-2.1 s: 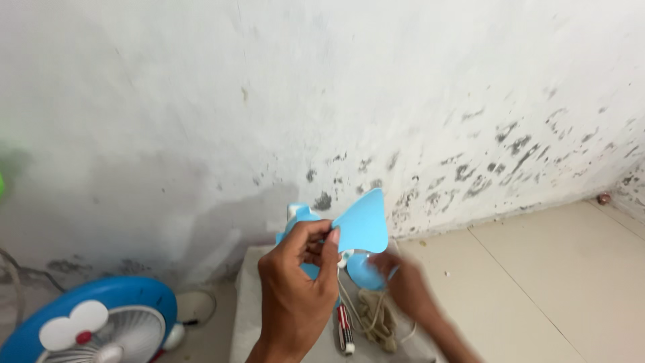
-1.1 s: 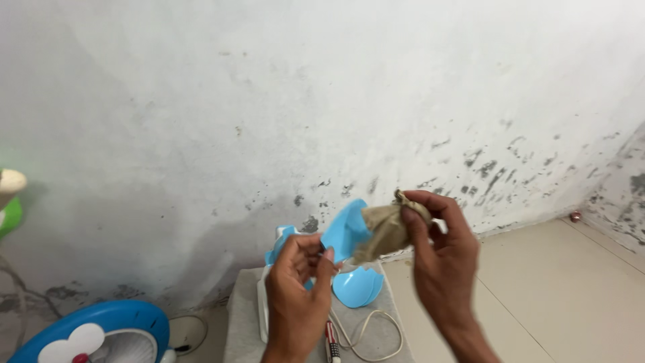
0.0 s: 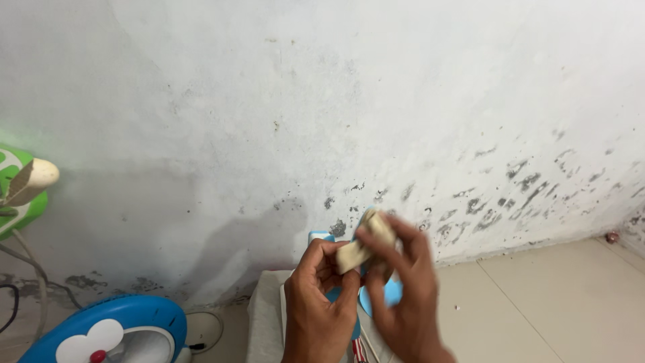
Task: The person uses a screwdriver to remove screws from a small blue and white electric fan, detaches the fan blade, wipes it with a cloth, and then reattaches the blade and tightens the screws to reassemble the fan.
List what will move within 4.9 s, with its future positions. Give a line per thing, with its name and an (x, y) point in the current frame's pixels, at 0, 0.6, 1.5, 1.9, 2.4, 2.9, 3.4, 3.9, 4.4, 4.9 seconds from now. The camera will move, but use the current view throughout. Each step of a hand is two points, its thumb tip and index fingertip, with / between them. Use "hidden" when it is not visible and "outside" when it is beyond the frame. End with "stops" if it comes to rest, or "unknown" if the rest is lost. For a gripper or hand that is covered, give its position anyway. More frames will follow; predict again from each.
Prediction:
light blue fan blade: (380, 221) (377, 224) (346, 240) (347, 229) (336, 224) (317, 217) (347, 211) (335, 219) (337, 226) (354, 229)
beige cloth: (363, 245) (398, 243) (382, 258) (344, 264) (343, 254) (374, 248) (346, 236) (352, 245) (355, 248) (386, 232)
left hand: (354, 265)/(353, 254) (383, 271)/(376, 237) (341, 257)/(341, 227) (325, 247)/(327, 221) (314, 246)/(322, 221) (304, 241)/(303, 213) (335, 260)/(352, 235) (320, 237)/(334, 225) (316, 231)/(340, 227) (340, 241)/(346, 223)
right hand: (377, 267)/(362, 232) (388, 253)/(401, 228) (382, 253)/(386, 225) (344, 268)/(337, 231) (338, 263)/(331, 231) (381, 246)/(385, 221) (345, 266)/(332, 240) (348, 270)/(339, 244) (358, 270)/(344, 250) (383, 254)/(377, 235)

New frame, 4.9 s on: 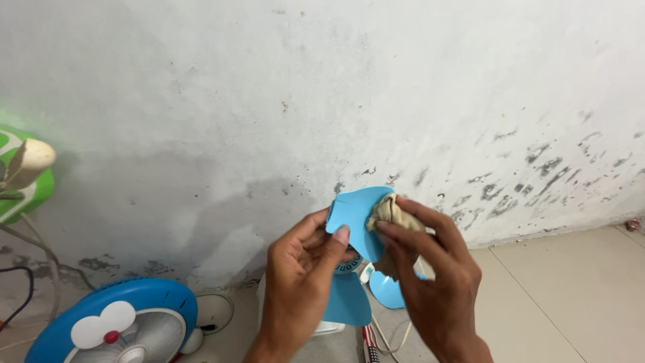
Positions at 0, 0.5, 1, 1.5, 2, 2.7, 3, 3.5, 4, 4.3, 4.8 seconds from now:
light blue fan blade: (359, 217) (366, 190) (362, 202) (357, 195) (325, 188) (349, 191) (368, 195) (385, 185) (377, 214) (382, 224) (357, 214)
beige cloth: (394, 220) (377, 213) (384, 208) (370, 215) (361, 213) (375, 191) (398, 209) (408, 204) (405, 229) (415, 230) (383, 239)
left hand: (345, 230)/(351, 211) (353, 215)/(358, 196) (346, 220)/(360, 205) (334, 217)/(347, 203) (296, 208)/(303, 191) (335, 209)/(343, 195) (352, 206)/(357, 191) (373, 190)/(380, 175) (362, 224)/(371, 207) (361, 231)/(368, 210) (342, 245)/(351, 225)
right hand: (390, 242)/(383, 223) (380, 225)/(381, 197) (383, 225)/(380, 199) (371, 232)/(360, 211) (355, 227)/(345, 211) (383, 209)/(369, 181) (400, 229)/(395, 187) (420, 214)/(414, 177) (414, 241)/(408, 207) (425, 241)/(418, 208) (372, 270)/(370, 235)

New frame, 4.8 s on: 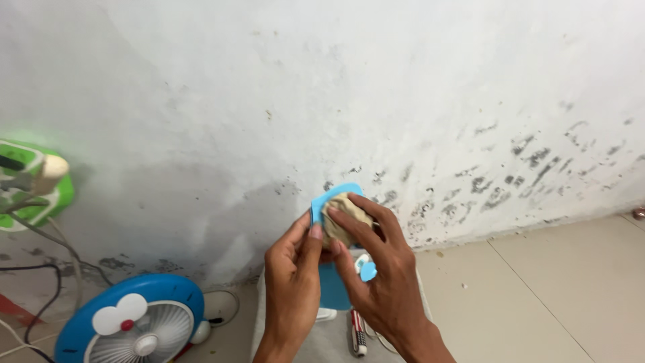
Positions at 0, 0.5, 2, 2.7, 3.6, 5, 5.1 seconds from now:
light blue fan blade: (331, 200) (337, 190) (327, 220) (346, 222) (349, 232) (364, 238) (364, 239)
beige cloth: (346, 217) (344, 202) (348, 221) (390, 221) (404, 228) (414, 236) (415, 236)
left hand: (315, 226)/(328, 210) (324, 218)/(341, 203) (329, 239)/(333, 212) (321, 227)/(326, 208) (324, 218)/(325, 197) (352, 245)/(357, 253) (353, 244)/(358, 255)
right hand: (339, 245)/(332, 213) (348, 226)/(339, 201) (341, 238)/(341, 215) (374, 217)/(380, 203) (380, 231)/(386, 221) (393, 220)/(404, 217) (393, 218)/(404, 218)

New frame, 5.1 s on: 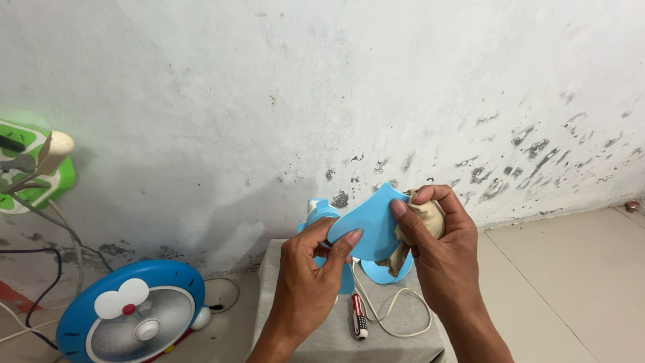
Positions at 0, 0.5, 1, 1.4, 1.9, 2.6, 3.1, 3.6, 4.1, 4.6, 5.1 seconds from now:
light blue fan blade: (370, 225) (369, 223) (354, 203) (367, 226) (352, 239) (343, 237) (348, 244) (349, 241) (368, 224) (362, 209) (364, 191)
beige cloth: (421, 223) (454, 204) (366, 197) (410, 206) (409, 221) (404, 243) (404, 246) (413, 241) (427, 232) (442, 215) (346, 215)
left hand: (359, 229)/(363, 242) (350, 230)/(349, 230) (339, 226)/(348, 217) (343, 232)/(348, 223) (345, 242)/(345, 229) (341, 244)/(340, 225) (339, 247)/(347, 226) (347, 245)/(349, 223) (321, 218)/(342, 219) (334, 219)/(350, 235) (345, 235)/(346, 230)
right hand: (400, 205)/(411, 204) (464, 177)/(469, 171) (363, 242)/(354, 211) (401, 206)/(404, 172) (405, 201)/(390, 188) (370, 249)/(366, 233) (374, 254)/(374, 233) (379, 242)/(382, 231) (416, 218)/(421, 209) (458, 197)/(453, 180) (352, 240)/(340, 198)

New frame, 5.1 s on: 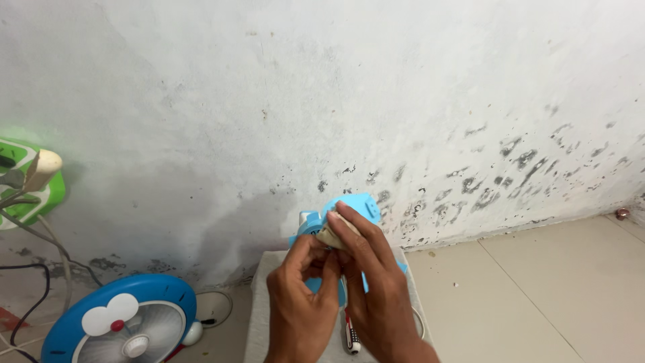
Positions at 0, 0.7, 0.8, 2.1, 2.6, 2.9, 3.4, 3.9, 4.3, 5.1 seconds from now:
light blue fan blade: (355, 209) (358, 240) (355, 202) (346, 229) (327, 219) (335, 224) (330, 237) (326, 256) (335, 256) (341, 261)
beige cloth: (337, 233) (370, 209) (347, 232) (384, 239) (347, 250) (354, 232) (370, 219) (357, 244) (370, 244) (377, 249)
left hand: (336, 252)/(338, 247) (349, 267)/(350, 264) (335, 250)/(340, 244) (326, 252)/(299, 221) (348, 250)/(333, 220) (338, 249)/(340, 222) (327, 245)/(325, 236) (329, 257)/(327, 240) (329, 262)/(336, 239) (334, 263)/(342, 240)
right hand: (342, 258)/(330, 217) (372, 235)/(364, 200) (355, 260)/(342, 225) (354, 240)/(356, 227) (336, 265)/(336, 229) (355, 254)/(349, 216) (371, 233)/(365, 204) (346, 266)/(328, 238) (357, 263)/(345, 236) (361, 270)/(349, 241)

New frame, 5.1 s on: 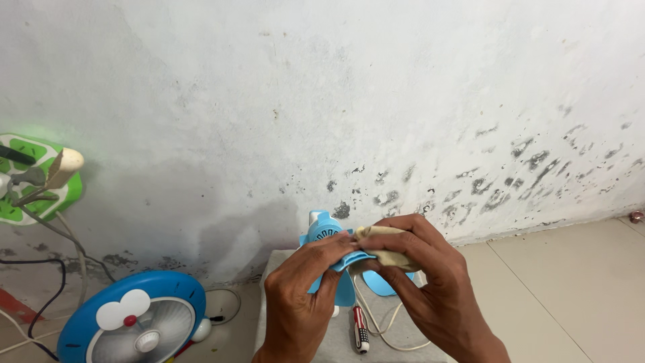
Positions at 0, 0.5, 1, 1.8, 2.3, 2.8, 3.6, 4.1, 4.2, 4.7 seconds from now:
light blue fan blade: (352, 260) (345, 265) (348, 256) (353, 241) (331, 221) (374, 233) (387, 237) stops
beige cloth: (388, 249) (381, 256) (372, 276) (404, 269) (375, 301) (381, 309) stops
left hand: (344, 262)/(353, 240) (339, 266)/(347, 242) (344, 267)/(339, 255) (341, 238)/(333, 240) (310, 215)/(309, 222) (360, 238)/(357, 242) (345, 255)/(312, 217) (339, 249)/(318, 221) stops
right hand: (372, 269)/(361, 240) (370, 277)/(354, 251) (364, 290)/(341, 267) (394, 270)/(393, 260) (376, 308)/(372, 293) (384, 246)/(378, 235) (385, 237)/(391, 229) (376, 235)/(385, 225) stops

